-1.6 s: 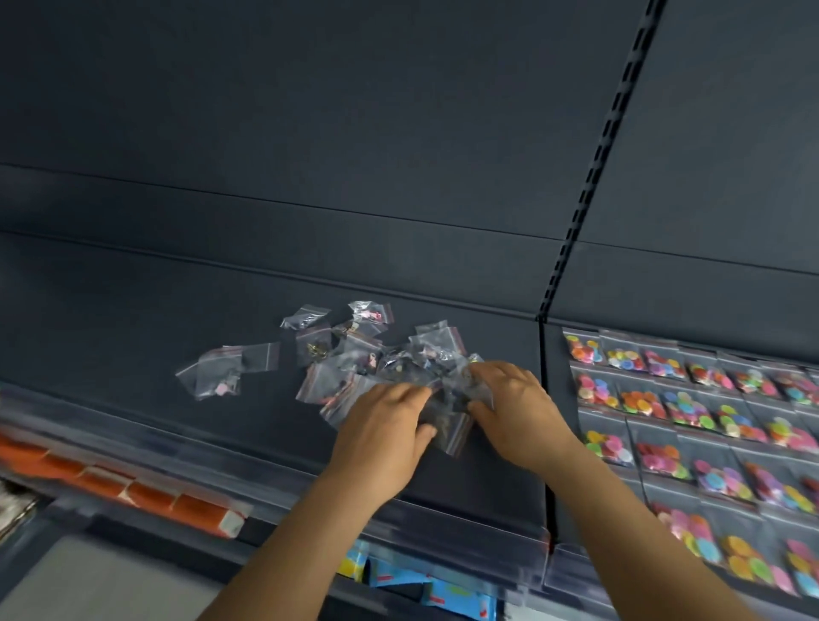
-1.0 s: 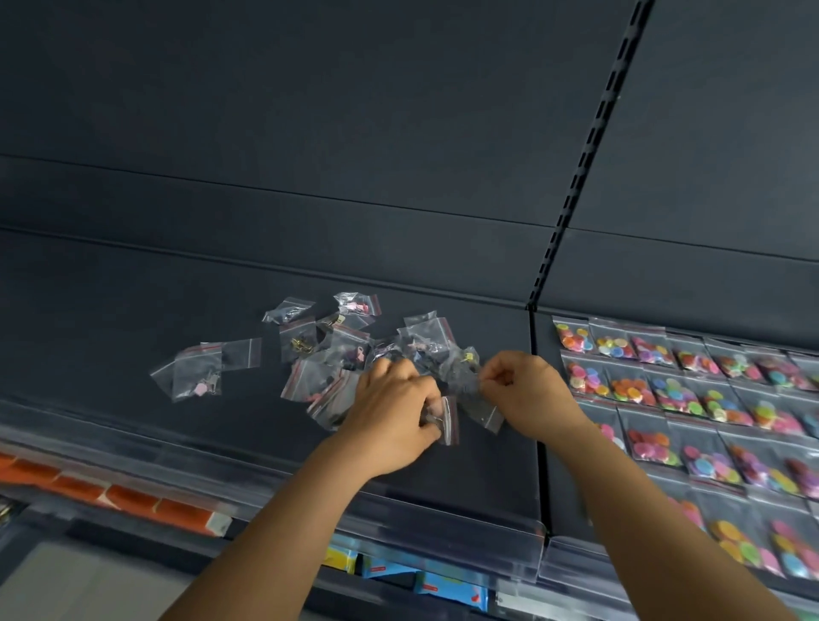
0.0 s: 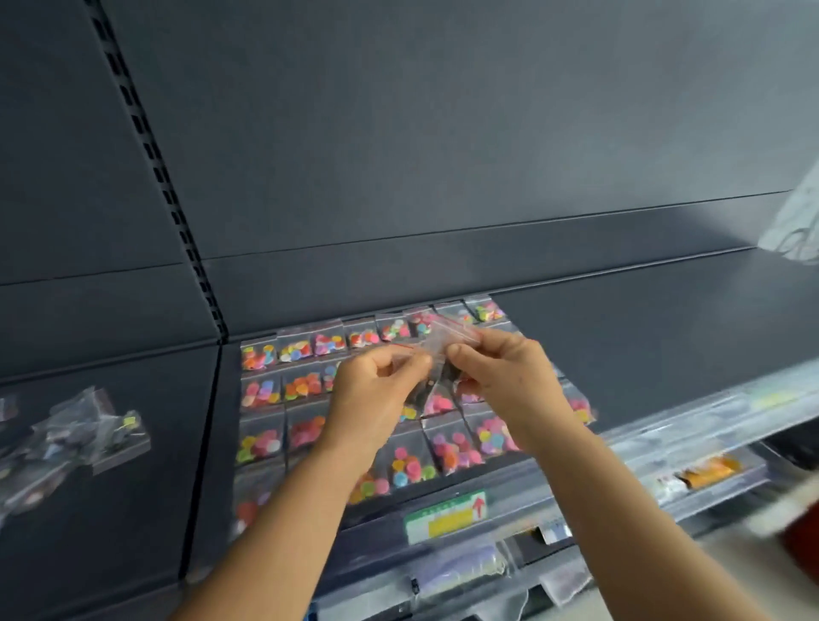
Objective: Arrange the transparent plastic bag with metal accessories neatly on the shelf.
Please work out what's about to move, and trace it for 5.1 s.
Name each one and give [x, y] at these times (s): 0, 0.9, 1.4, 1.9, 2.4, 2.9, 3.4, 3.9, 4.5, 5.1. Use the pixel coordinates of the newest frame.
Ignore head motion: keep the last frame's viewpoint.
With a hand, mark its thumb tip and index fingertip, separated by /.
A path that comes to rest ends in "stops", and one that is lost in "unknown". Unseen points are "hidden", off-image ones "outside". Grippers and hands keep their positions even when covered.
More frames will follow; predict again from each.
clear bag of metal accessories: [426, 371] [632, 306] [589, 293] [579, 291] [577, 288] [581, 289] [569, 291] stops
clear bag of dark metal accessories: [453, 348] [664, 302] [613, 288] [587, 293] [584, 291] [590, 286] stops
left hand: [427, 354]/[433, 355] [621, 289]/[627, 294] [574, 277]/[582, 284] [569, 274]/[550, 264] [586, 286]/[572, 278] [591, 288]/[569, 270] [551, 335]/[515, 305] [393, 531]/[332, 483] [80, 602]/outside outside
right hand: [444, 349]/[437, 353] [674, 292]/[666, 301] [623, 277]/[625, 288] [598, 275]/[593, 265] [596, 284]/[582, 286] [596, 287]/[586, 280] [556, 335]/[535, 298] [402, 511]/[372, 441] [129, 563]/[103, 492] outside

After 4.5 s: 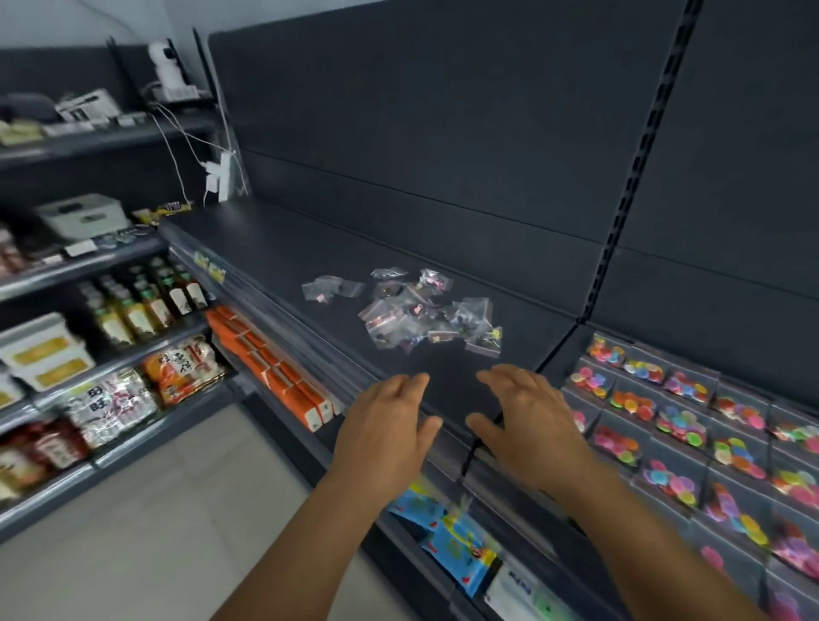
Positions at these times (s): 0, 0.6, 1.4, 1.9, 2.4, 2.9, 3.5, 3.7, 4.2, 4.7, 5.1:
clear bag of metal accessories: hidden [393, 324] [395, 329] [453, 329] [752, 461] outside outside outside outside outside outside
clear bag of dark metal accessories: hidden hidden [413, 329] [477, 321] [810, 479] outside hidden outside outside outside outside
left hand: [441, 404]/[427, 354] [385, 327]/[371, 311] [395, 337]/[388, 320] [456, 329]/[458, 311] [784, 435]/[772, 440] outside outside outside outside outside outside
right hand: [467, 408]/[476, 359] [405, 327]/[410, 306] [416, 325]/[412, 326] [488, 320]/[482, 323] [796, 457]/[788, 469] outside outside outside unknown

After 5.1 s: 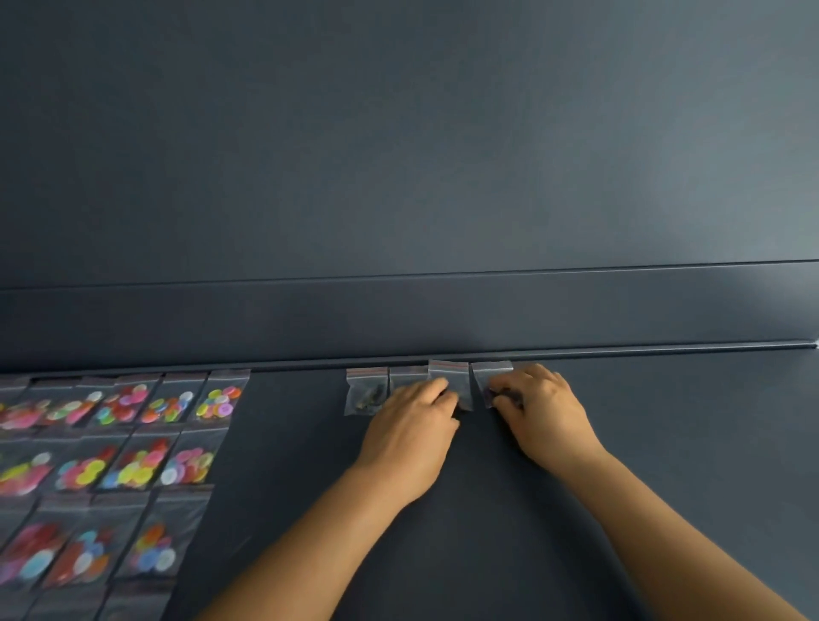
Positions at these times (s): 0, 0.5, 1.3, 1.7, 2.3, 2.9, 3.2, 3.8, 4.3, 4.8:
left hand: [457, 400]/[459, 372] [454, 440]/[449, 423] [367, 442]/[347, 396] outside outside outside outside outside outside outside
right hand: [504, 393]/[489, 396] [492, 390]/[482, 394] [388, 433]/[397, 382] outside/[83, 507] outside outside outside outside outside outside

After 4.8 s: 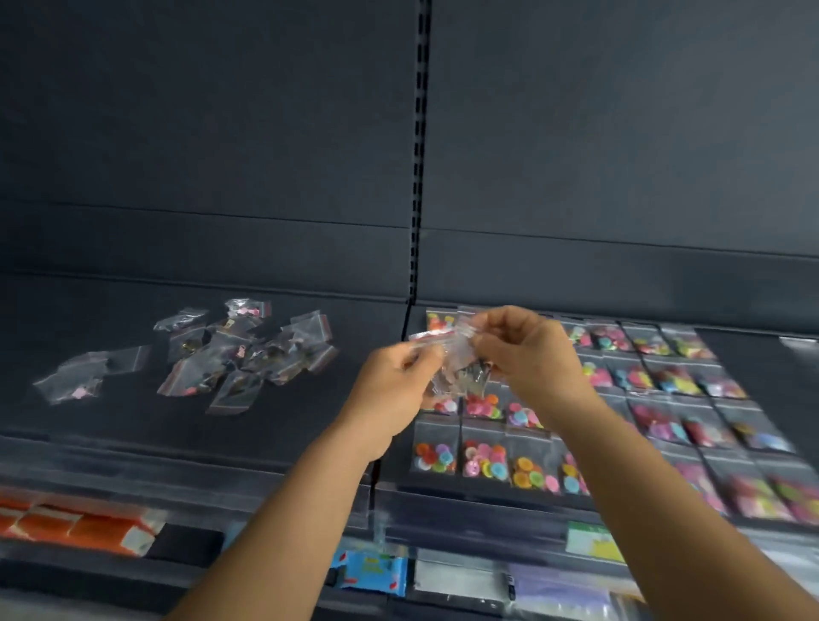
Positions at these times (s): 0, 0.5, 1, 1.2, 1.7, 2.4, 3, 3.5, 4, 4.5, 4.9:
clear bag of metal accessories: [435, 359] [729, 382] outside outside outside outside outside outside outside outside outside
clear bag of metal accessories with yellow piece: [466, 352] [780, 377] outside outside outside outside outside outside outside stops
left hand: [444, 348]/[456, 355] [784, 410]/[773, 386] outside outside outside outside outside outside outside outside outside/[769, 462]
right hand: [471, 336]/[465, 331] [813, 370]/[802, 361] outside outside outside outside outside outside outside outside outside/[813, 439]

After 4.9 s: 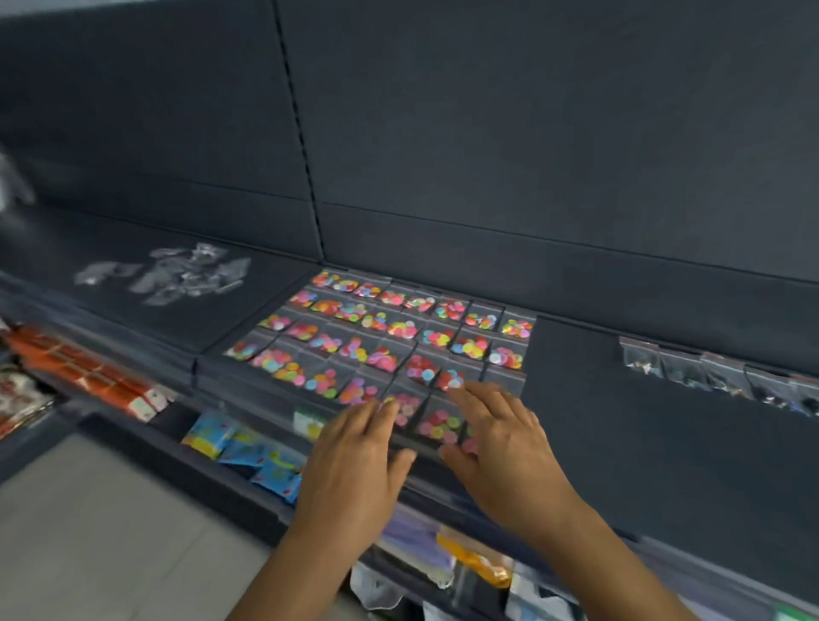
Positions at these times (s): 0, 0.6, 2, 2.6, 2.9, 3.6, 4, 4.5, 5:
clear bag of metal accessories: hidden hidden [148, 289] [132, 262] [156, 249] [408, 332] [533, 349] [583, 328] [657, 324]
clear bag of metal accessories: hidden hidden [178, 291] [158, 266] [167, 251] [423, 326] [555, 345] [611, 333] [709, 345]
left hand: [415, 433]/[397, 375] [171, 427]/[154, 381] [165, 299]/[156, 292] [163, 271]/[166, 273] [197, 247]/[201, 250] [448, 317]/[452, 317] [560, 334]/[560, 336] [610, 321]/[611, 322] [647, 340]/[655, 347]
right hand: [437, 434]/[447, 370] [196, 421]/[208, 366] [210, 304]/[230, 289] [210, 274]/[208, 273] [226, 249]/[217, 255] [421, 347]/[433, 338] [565, 356]/[556, 370] [608, 342]/[603, 344] [715, 352]/[699, 360]

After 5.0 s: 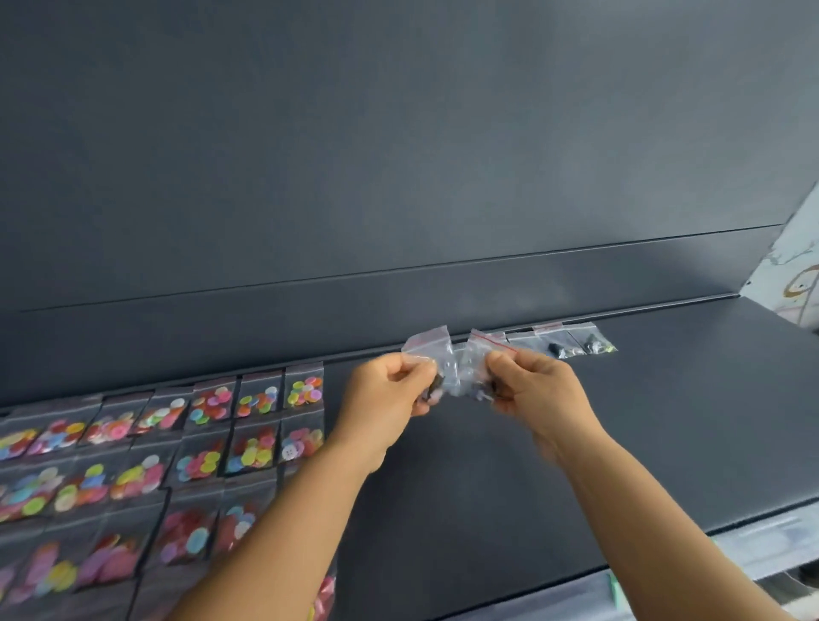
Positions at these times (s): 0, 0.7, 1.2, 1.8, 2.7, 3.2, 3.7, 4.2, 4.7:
clear bag of metal accessories: [433, 360] [452, 355] [444, 403] [456, 410] [468, 403] [448, 424] hidden hidden hidden
clear bag of metal accessories: [481, 364] [488, 390] [505, 402] [494, 406] [500, 398] [491, 419] hidden hidden hidden
left hand: [430, 367]/[440, 374] [434, 357]/[439, 365] [421, 390]/[432, 404] [458, 420]/[454, 397] [462, 411]/[442, 375] [267, 497]/[223, 434] outside outside outside
right hand: [486, 354]/[478, 371] [464, 378]/[464, 389] [492, 384]/[488, 392] [490, 417]/[480, 421] [483, 410]/[468, 393] [290, 502]/[278, 428] outside outside outside

